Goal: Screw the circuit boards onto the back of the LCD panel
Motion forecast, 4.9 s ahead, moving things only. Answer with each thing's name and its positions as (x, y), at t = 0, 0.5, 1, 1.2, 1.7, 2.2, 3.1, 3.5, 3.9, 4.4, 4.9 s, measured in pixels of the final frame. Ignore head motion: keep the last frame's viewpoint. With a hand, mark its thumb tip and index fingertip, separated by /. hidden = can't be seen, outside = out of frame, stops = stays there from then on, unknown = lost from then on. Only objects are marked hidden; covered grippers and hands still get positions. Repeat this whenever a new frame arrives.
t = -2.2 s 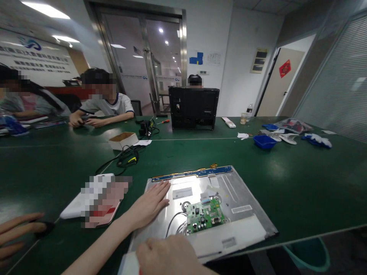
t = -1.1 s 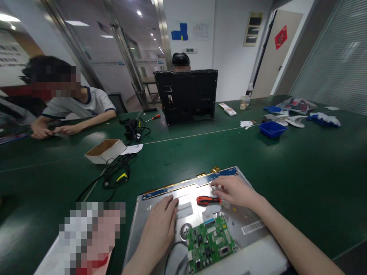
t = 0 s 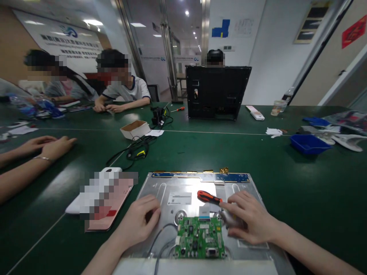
orange and black screwdriver: (213, 199) (213, 199) (213, 199) (213, 199) (210, 195) (212, 195) (216, 195) (222, 188) (230, 254) (230, 206) (236, 240)
green circuit board with gray cable: (200, 237) (200, 237) (200, 237) (200, 237) (200, 237) (200, 237) (200, 237) (200, 237) (197, 238) (198, 209) (199, 227)
left hand: (159, 208)/(155, 221) (165, 212)/(169, 212) (173, 221)/(180, 211) (172, 217)/(178, 217) (179, 197)/(180, 202) (163, 229)/(167, 232) (176, 202)/(175, 205) (167, 222)/(174, 218) (165, 242)/(182, 233) (178, 212)/(178, 222) (171, 230)/(187, 226)
right hand: (229, 231)/(219, 206) (225, 220)/(217, 218) (234, 219)/(223, 219) (234, 216)/(229, 220) (211, 199)/(207, 203) (190, 198)/(186, 194) (211, 195)/(209, 190) (221, 191)/(215, 182) (228, 235)/(213, 227) (219, 206)/(221, 212) (230, 234)/(218, 229)

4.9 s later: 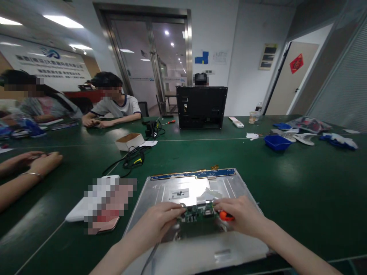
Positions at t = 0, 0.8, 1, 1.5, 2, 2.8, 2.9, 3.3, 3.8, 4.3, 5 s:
orange and black screwdriver: (229, 217) (228, 220) (234, 208) (250, 222) (245, 217) (211, 170) (212, 172) (216, 176) stops
green circuit board with gray cable: (198, 212) (199, 219) (199, 219) (199, 220) (202, 214) (206, 210) stops
left hand: (175, 219)/(188, 215) (177, 236)/(184, 210) (176, 235)/(184, 210) (174, 233)/(184, 209) (178, 227)/(187, 203) (181, 187)/(185, 186) (181, 189)/(185, 188) (181, 192)/(183, 193) (186, 191)/(187, 190) (184, 191)/(187, 194) (189, 197)/(190, 199)
right hand: (224, 216)/(215, 214) (218, 231)/(211, 209) (224, 213)/(218, 200) (249, 193)/(234, 211) (244, 193)/(236, 211) (215, 154)/(205, 172) unknown

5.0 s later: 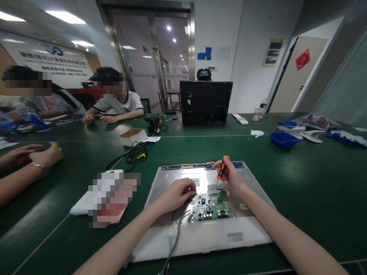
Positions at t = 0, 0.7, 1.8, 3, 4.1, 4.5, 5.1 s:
orange and black screwdriver: (221, 173) (222, 173) (224, 171) (222, 171) (220, 170) (208, 158) (195, 165)
right hand: (223, 155)/(215, 170) (224, 154)/(215, 168) (226, 153)/(217, 166) (225, 153)/(217, 165) (224, 154)/(216, 165) (208, 151)/(213, 156) (191, 165)/(192, 158)

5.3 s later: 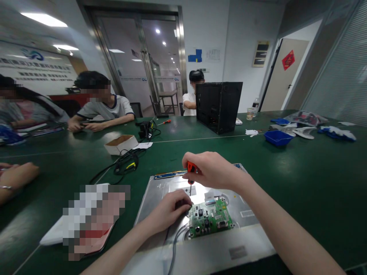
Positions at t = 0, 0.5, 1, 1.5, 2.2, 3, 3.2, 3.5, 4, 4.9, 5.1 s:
orange and black screwdriver: (191, 176) (187, 181) (186, 182) (186, 182) (187, 181) (188, 184) (188, 184) stops
right hand: (185, 177)/(185, 170) (180, 188)/(180, 180) (180, 188)/(180, 181) (180, 189)/(180, 181) (180, 189)/(184, 179) (189, 191)/(182, 183) (189, 186)/(184, 183) (182, 191)/(186, 183) (184, 188)/(185, 182) (191, 189)/(185, 182) (191, 189)/(185, 183)

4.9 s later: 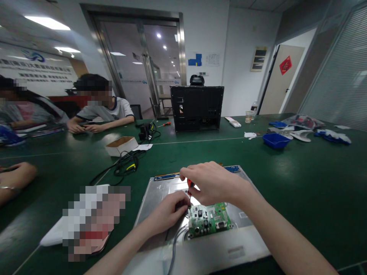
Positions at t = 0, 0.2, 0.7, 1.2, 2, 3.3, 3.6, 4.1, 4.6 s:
right hand: (191, 189)/(185, 182) (191, 189)/(185, 183) (191, 186)/(184, 182) (190, 186)/(183, 181) (186, 186)/(186, 179) (190, 190)/(185, 181) (185, 190)/(190, 183) (185, 188)/(187, 184) (182, 188)/(188, 185)

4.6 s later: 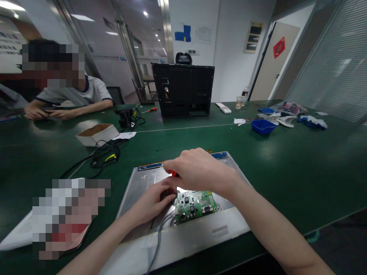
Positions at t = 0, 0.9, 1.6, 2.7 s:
right hand: (164, 180)/(172, 176) (175, 177)/(171, 170) (172, 178)/(171, 172) (172, 181)/(171, 175)

